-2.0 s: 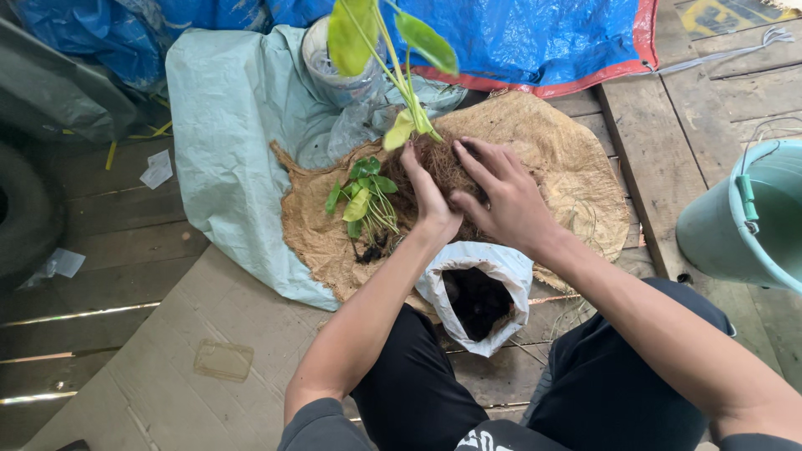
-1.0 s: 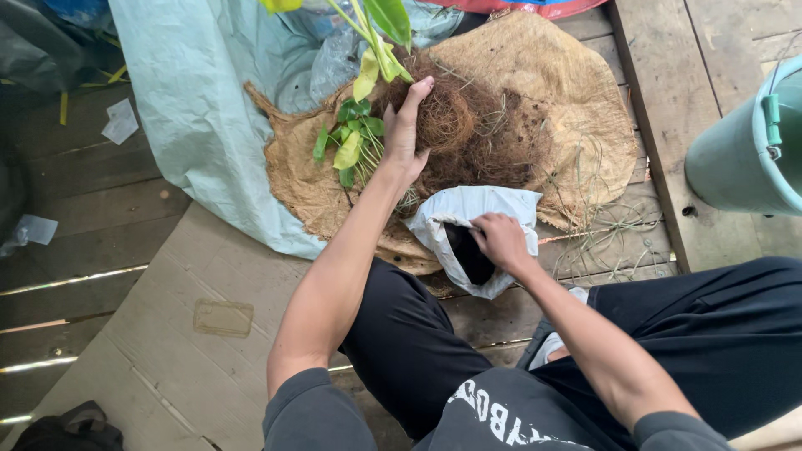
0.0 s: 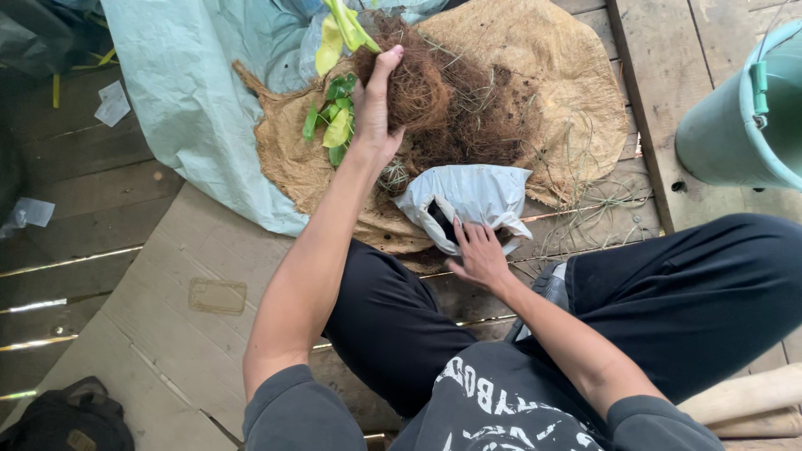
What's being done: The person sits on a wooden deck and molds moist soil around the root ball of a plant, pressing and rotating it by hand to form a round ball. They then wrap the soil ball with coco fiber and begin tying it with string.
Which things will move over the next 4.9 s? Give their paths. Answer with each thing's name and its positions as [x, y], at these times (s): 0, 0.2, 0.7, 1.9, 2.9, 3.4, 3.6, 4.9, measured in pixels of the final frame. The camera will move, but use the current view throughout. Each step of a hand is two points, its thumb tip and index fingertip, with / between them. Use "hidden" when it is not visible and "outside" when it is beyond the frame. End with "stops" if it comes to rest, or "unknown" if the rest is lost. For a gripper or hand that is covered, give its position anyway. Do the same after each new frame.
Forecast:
leafy plant with coco fiber root ball: [414, 88] [403, 90] [406, 101] [482, 51] [474, 84] [483, 81] [478, 80] [481, 86]
white sack of soil: [464, 205] [462, 205] [475, 228] [486, 269] stops
left hand: [400, 59]/[400, 61] [381, 57]/[389, 56] [387, 70]/[387, 69] [492, 16]/[489, 3] [443, 49]/[454, 40] [450, 38]/[436, 9] [414, 40]/[406, 19] [453, 47]/[453, 37]
right hand: [447, 258]/[454, 214] [468, 248]/[444, 215] [486, 257]/[468, 253] outside [487, 38]/[456, 44] [499, 36]/[464, 60] stops

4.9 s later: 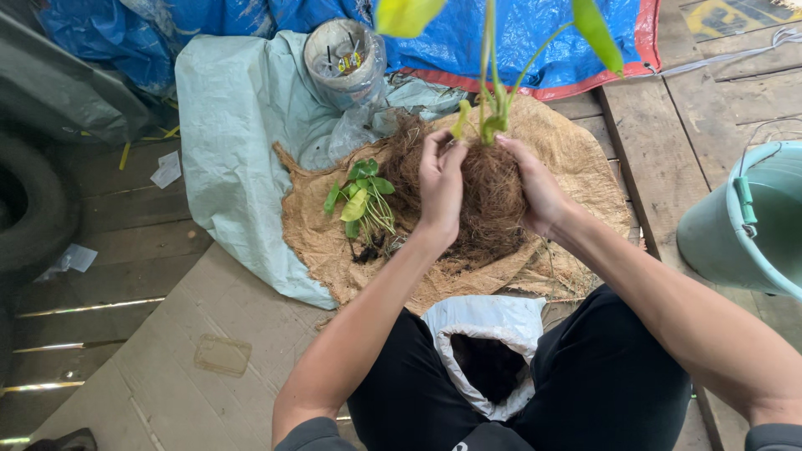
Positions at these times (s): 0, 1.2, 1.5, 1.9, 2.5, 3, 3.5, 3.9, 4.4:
leafy plant with coco fiber root ball: [486, 178] [523, 159] [521, 159] [534, 154] [506, 159] [465, 170] [456, 170] [473, 169] [483, 168]
left hand: [462, 144]/[463, 136] [421, 130]/[436, 160] [392, 126]/[401, 149] [402, 135]/[414, 126] [469, 146]/[474, 118] [444, 143]/[460, 133] [426, 145]/[442, 136] [448, 147]/[463, 138] [458, 142]/[472, 137]
right hand: [502, 137]/[473, 151] [548, 122]/[505, 131] [547, 119]/[503, 129] [562, 116]/[517, 123] [539, 124]/[499, 128] [490, 139]/[475, 126] [531, 104]/[505, 90] [473, 142]/[470, 120] [500, 142]/[483, 124]

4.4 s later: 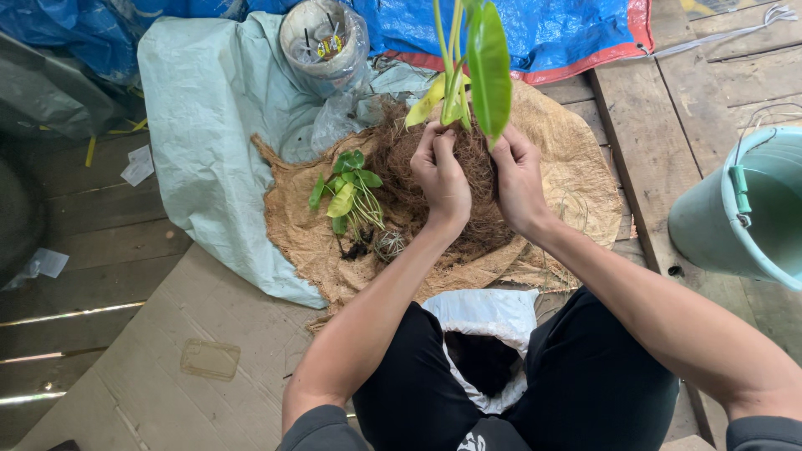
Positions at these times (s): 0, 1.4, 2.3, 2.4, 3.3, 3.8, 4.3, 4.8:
leafy plant with coco fiber root ball: [474, 159] [485, 164] [482, 173] [481, 174] [465, 155] [469, 160] [475, 163] [475, 166]
left hand: [448, 132]/[462, 127] [477, 145]/[472, 148] [442, 142]/[468, 113] [442, 142]/[461, 114] [429, 136]/[442, 114] [425, 139]/[441, 129] [435, 139]/[457, 126] [432, 139]/[451, 133]
right hand: [491, 132]/[474, 113] [504, 128]/[471, 115] [503, 138]/[482, 138] [497, 141]/[476, 143] [495, 121]/[478, 104] [513, 109]/[490, 85] [499, 124]/[485, 106] [484, 143]/[482, 116]

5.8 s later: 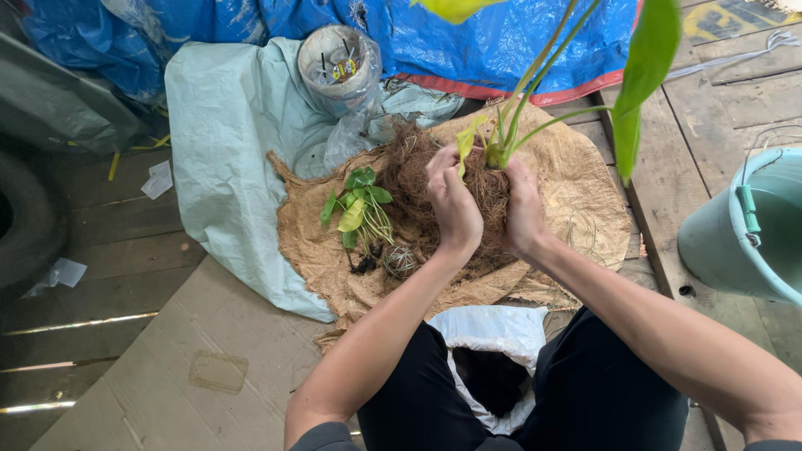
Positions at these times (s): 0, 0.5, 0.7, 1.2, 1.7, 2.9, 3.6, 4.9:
leafy plant with coco fiber root ball: [487, 188] [494, 176] [504, 178] [512, 181] [511, 179] [494, 184] [492, 185] [484, 185]
left hand: [451, 163]/[468, 145] [452, 148]/[452, 121] [504, 172]/[507, 146] [508, 176]/[510, 152] [517, 178]/[527, 163] [462, 156]/[480, 129] [462, 146]/[482, 130] [456, 155]/[488, 159]
right hand: [507, 153]/[477, 145] [519, 144]/[482, 144] [528, 143]/[491, 147] [532, 142]/[496, 145] [540, 132]/[493, 143] [488, 161]/[482, 139] [473, 166]/[473, 142] [514, 150]/[508, 105]

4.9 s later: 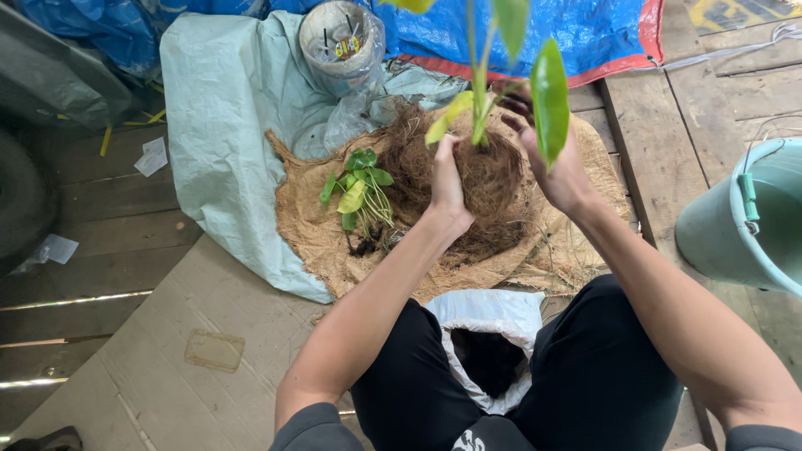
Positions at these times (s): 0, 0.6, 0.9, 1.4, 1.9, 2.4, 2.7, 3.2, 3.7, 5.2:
leafy plant with coco fiber root ball: [486, 169] [496, 173] [495, 171] [491, 167] [493, 159] [482, 170] [483, 168] [492, 177] [489, 173] [515, 170]
left hand: [460, 137]/[491, 143] [462, 143]/[486, 136] [458, 141]/[466, 129] [441, 139]/[446, 126] [438, 144]/[473, 130] [435, 147]/[463, 139] [441, 146]/[445, 165] [451, 146]/[492, 147] [454, 142]/[460, 155] [499, 164]/[502, 149]
right hand: [521, 131]/[515, 87] [479, 170]/[475, 136] [474, 165]/[477, 137] [470, 158]/[472, 138] [487, 138]/[493, 121] [461, 164]/[469, 140] [489, 166]/[490, 101] [472, 181]/[478, 144] [472, 176]/[491, 114] [499, 184]/[494, 152]

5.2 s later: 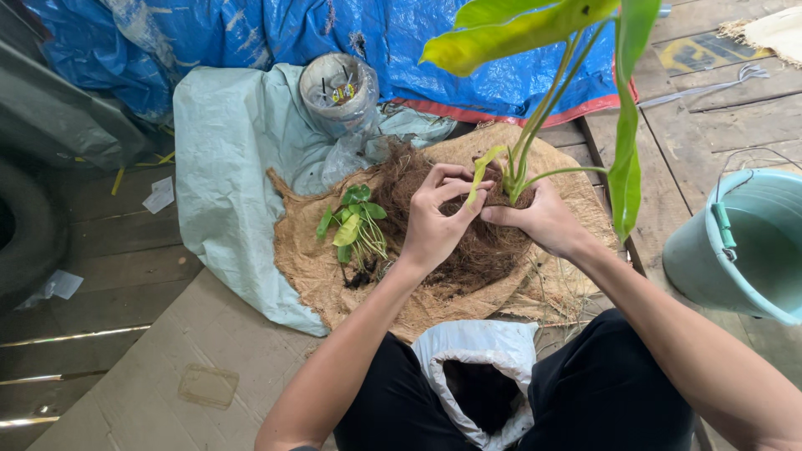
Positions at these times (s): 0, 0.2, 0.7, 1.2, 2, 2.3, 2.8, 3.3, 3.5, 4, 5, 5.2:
leafy plant with coco fiber root ball: [499, 203] [495, 208] [487, 204] [475, 215] [467, 207] [460, 219] [459, 220] [448, 209] [436, 211] [435, 209] [450, 203] [439, 205]
thin length of string: hidden hidden hidden hidden [535, 285] [535, 285] [533, 279] [562, 286] [582, 283] [568, 283] [501, 257] [539, 226]
left hand: [482, 198]/[485, 184] [479, 200]/[467, 173] [443, 175]/[469, 158] [436, 177]/[449, 156] [441, 179]/[460, 183] [426, 183]/[432, 204] [429, 185]/[437, 201] [422, 179]/[446, 187] [404, 179]/[436, 184] [400, 174]/[434, 178] [414, 178]/[450, 179] [405, 178]/[439, 181]
right hand: [485, 216]/[480, 186] [486, 222]/[481, 186] [471, 204]/[467, 179] [453, 219]/[457, 186] [523, 197]/[514, 179] [522, 264]/[521, 254] [529, 244]/[531, 248] [563, 245]/[563, 249] [590, 242]/[589, 244] [579, 241]/[575, 246] [491, 188]/[494, 189] [554, 105]/[553, 121]

